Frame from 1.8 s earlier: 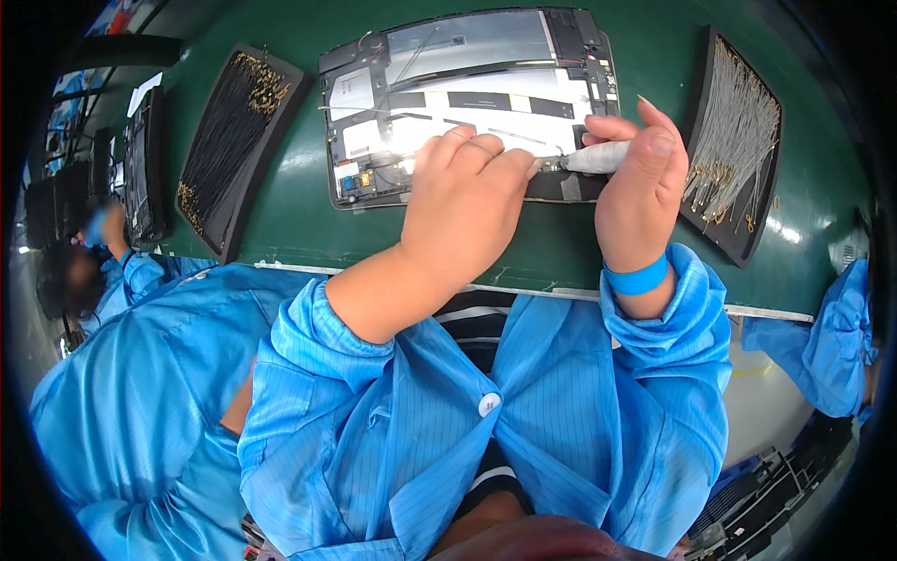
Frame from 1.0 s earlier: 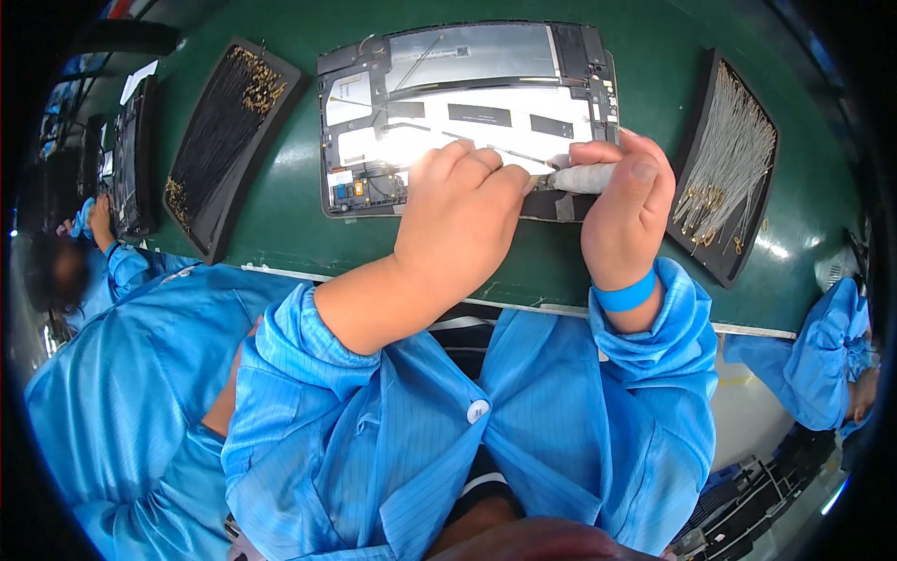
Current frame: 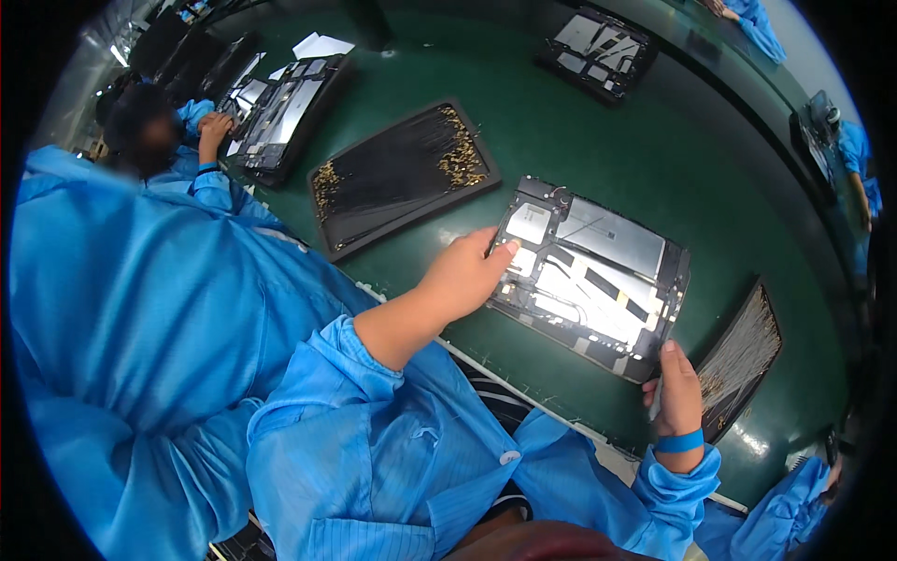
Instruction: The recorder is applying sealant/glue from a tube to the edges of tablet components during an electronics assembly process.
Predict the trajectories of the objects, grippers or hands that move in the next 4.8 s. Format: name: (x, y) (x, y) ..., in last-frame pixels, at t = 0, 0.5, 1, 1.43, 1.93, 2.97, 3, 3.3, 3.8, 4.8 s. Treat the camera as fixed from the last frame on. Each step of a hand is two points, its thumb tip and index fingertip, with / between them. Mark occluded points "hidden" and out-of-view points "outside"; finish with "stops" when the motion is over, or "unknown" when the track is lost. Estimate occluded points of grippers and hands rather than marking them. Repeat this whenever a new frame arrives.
white pen-shaped applicator: (656, 403) (723, 312) (627, 316) (557, 336) (470, 355) (513, 374) (513, 374) (516, 370) (519, 378) (517, 392)
open tablet assembly on foam pad: (589, 278) (673, 212) (652, 82) stops
open tablet assembly on foam pad: (597, 52) (597, 52) (563, 48) (538, 10) (522, 267) (573, 280) stops
left hand: (513, 245)/(506, 240) (552, 87)/(541, 98) (525, 25)/(546, 37) (504, 23)/(502, 25) (464, 216)/(480, 215) (440, 206)/(435, 190) (431, 195)/(426, 180) (448, 224)/(443, 208) (425, 208)/(417, 186) (434, 165)/(428, 167)
right hand: (673, 343)/(662, 343) (750, 246)/(731, 251) (641, 270)/(636, 272) (625, 273)/(631, 263) (456, 369)/(458, 351) (487, 336)/(482, 319) (488, 335)/(484, 319) (489, 330)/(483, 317) (498, 336)/(492, 323) (489, 349)/(481, 343)

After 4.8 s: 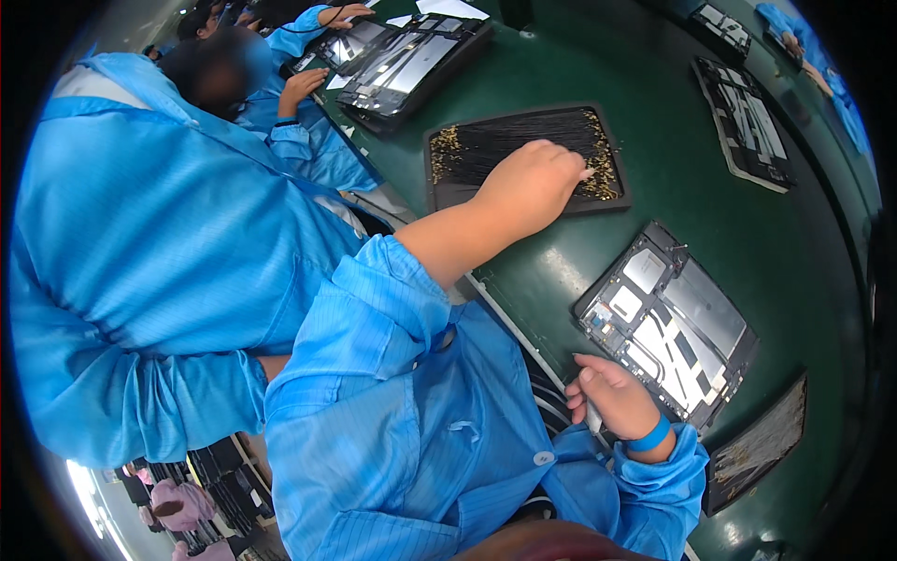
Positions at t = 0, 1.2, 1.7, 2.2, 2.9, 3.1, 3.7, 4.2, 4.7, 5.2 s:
white pen-shaped applicator: (594, 417) (604, 433) (613, 441) (673, 381) (661, 368) (662, 366) (661, 366) (671, 352) (672, 355) hidden
thin black cable: hidden (587, 394) (604, 393) (541, 283) (542, 281) (542, 281) (545, 279) (565, 305) (582, 350) (586, 328)
left hand: (578, 181)/(568, 179) (569, 383)/(598, 378) (588, 387)/(610, 381) (610, 344)/(625, 340) (608, 344)/(624, 340) unknown
right hand: (583, 373)/(570, 361) (600, 399)/(587, 399) (618, 399)/(600, 400) (720, 375)/(716, 343) (694, 372)/(699, 346) (693, 368)/(696, 344) (696, 366)/(696, 345) (711, 336)/(702, 313) (718, 342)/(709, 313) (623, 306)/(621, 304)

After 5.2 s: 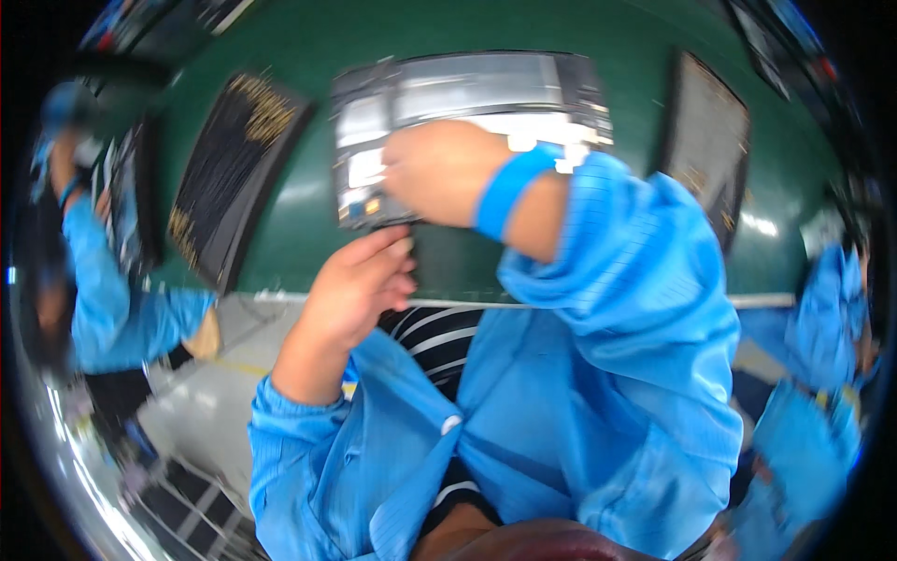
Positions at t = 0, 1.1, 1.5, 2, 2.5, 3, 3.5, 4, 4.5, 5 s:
white pen-shaped applicator: hidden hidden hidden (560, 264) (542, 254) (560, 253) (610, 213) (598, 209) (593, 209) (626, 220)
thin black cable: (406, 227) (432, 128) (443, 92) (443, 92) (443, 92) (443, 92) (443, 92) (443, 92) (443, 92) hidden
thin gray cable: hidden hidden (714, 237) (499, 277) (508, 202) (516, 218) (392, 146) (390, 143) (391, 143) hidden
left hand: (402, 245)/(410, 234) (379, 217)/(418, 221) (444, 266)/(441, 231) (478, 321)/(478, 285) (486, 250)/(484, 209) (489, 241)/(496, 214) (518, 227)/(528, 210) (511, 227)/(528, 202) (519, 221)/(528, 206) (516, 231)/(522, 204)
right hand: (402, 176)/(410, 174) (714, 240)/(721, 223) (735, 238)/(758, 206) (526, 266)/(523, 209) (512, 195)/(514, 152) (532, 212)/(523, 167) (650, 161)/(636, 134) (642, 202)/(643, 161) (618, 200)/(638, 163) (528, 222)/(526, 201)

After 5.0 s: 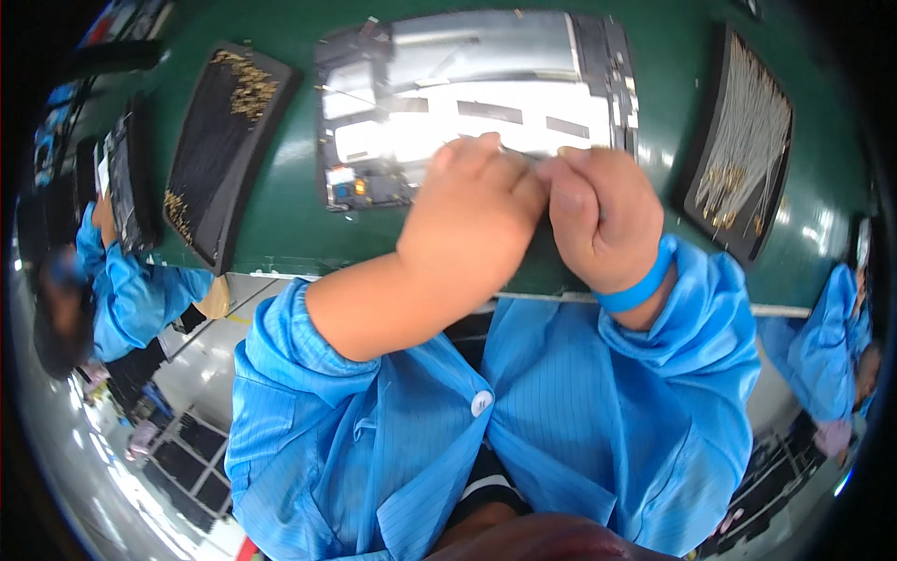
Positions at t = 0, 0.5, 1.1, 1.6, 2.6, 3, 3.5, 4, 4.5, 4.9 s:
white pen-shaped applicator: (650, 206) (675, 217) (662, 243) (634, 149) outside outside outside (509, 112) (465, 328) (471, 315)
open tablet assembly on foam pad: (474, 107) (474, 107) (489, 81) hidden outside outside stops
open tablet assembly on foam pad: hidden hidden hidden hidden hidden hidden outside outside (468, 123) (485, 130)
left hand: (524, 210)/(532, 180) (315, 138)/(301, 125) (224, 73)/(298, 56) (380, 119)/(366, 108) (393, 129)/(379, 114) (395, 131)/(378, 114) (402, 136)/(381, 112) (371, 100)/(359, 96) (324, 81)/(344, 73) (248, 120)/(246, 122)
right hand: (534, 209)/(534, 181) (682, 130)/(677, 119) (687, 124)/(649, 95) (609, 23)/(596, 3) outside outside outside (517, 4)/(497, 38) (388, 300)/(392, 282) (392, 274)/(393, 267)

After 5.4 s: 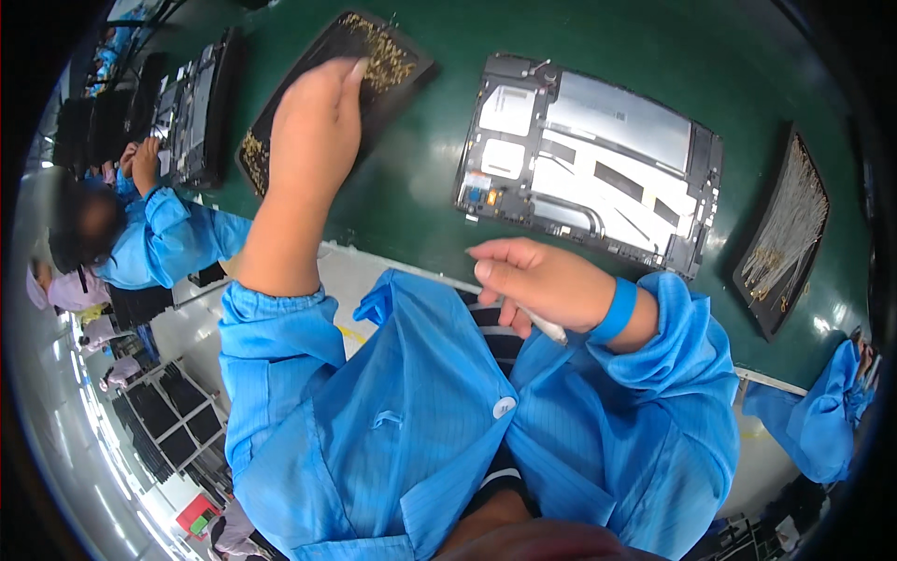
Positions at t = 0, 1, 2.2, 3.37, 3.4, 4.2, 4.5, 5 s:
white pen-shaped applicator: (541, 323) (589, 295) (620, 295) (586, 222) (587, 221) (610, 193) (598, 194) (600, 198)
thin black cable: hidden (549, 228) (419, 207) (413, 211) (414, 211) (451, 201) (469, 216) (502, 246)
left hand: (360, 78)/(357, 71) (508, 253)/(515, 237) (519, 229)/(532, 212) (516, 238)/(529, 213) (516, 238)/(530, 213) (520, 221)/(523, 245) (468, 182)/(479, 199) (499, 282)/(506, 280)
right hand: (482, 268)/(472, 258) (554, 238)/(551, 247) (615, 298)/(635, 258) (613, 211)/(624, 176) (612, 210)/(622, 175) (637, 152)/(627, 136) (633, 158)/(614, 137) (648, 151)/(627, 123)

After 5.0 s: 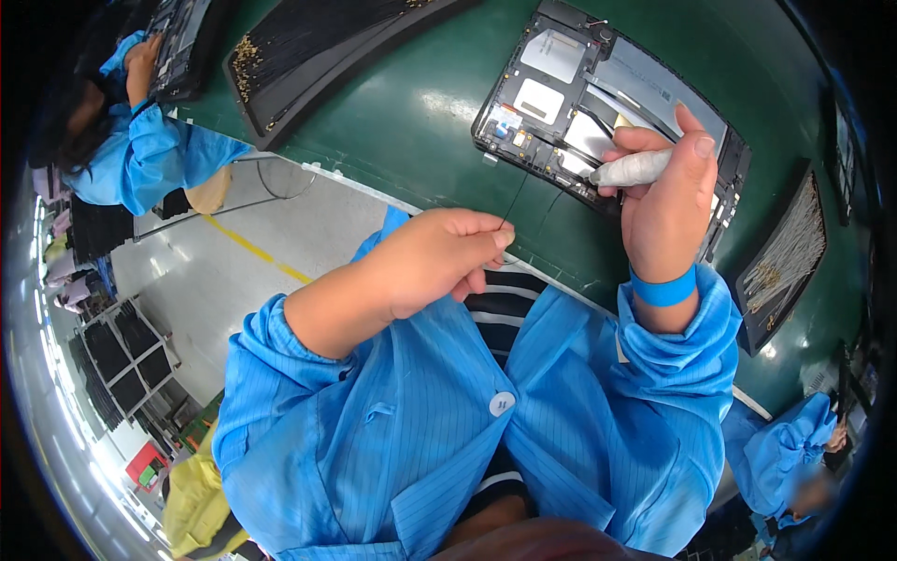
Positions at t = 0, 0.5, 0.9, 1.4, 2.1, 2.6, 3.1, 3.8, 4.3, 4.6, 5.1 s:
white pen-shaped applicator: (634, 170) (580, 117) hidden hidden hidden (626, 334) (667, 326) (705, 280) (702, 256) (701, 241) (758, 235)
thin black cable: (516, 199) (535, 161) (609, 70) (609, 70) (609, 70) (609, 70) (609, 70) (609, 70) (609, 70) hidden hidden
thin gray cable: hidden hidden hidden hidden (797, 306) (591, 302) (610, 284) (543, 137) (551, 143) (586, 131) (638, 116)
left hand: (511, 235)/(512, 237) (530, 187)/(530, 195) (534, 198)/(520, 203) (588, 212)/(601, 186) (542, 203)/(567, 178) (557, 305)/(579, 291) (557, 259)/(586, 244) (615, 224)/(637, 213) (612, 230)/(634, 219) (600, 214)/(623, 203) (604, 134)/(612, 127)
right hand: (698, 136)/(668, 108) (562, 123)/(558, 105) (767, 193)/(777, 196) (752, 286)/(754, 296) (781, 331)/(774, 326) (607, 336)/(593, 326) (643, 320)/(630, 320) (761, 267)/(730, 236) (739, 273)/(738, 239) (729, 246)/(713, 223) (759, 231)/(731, 215)

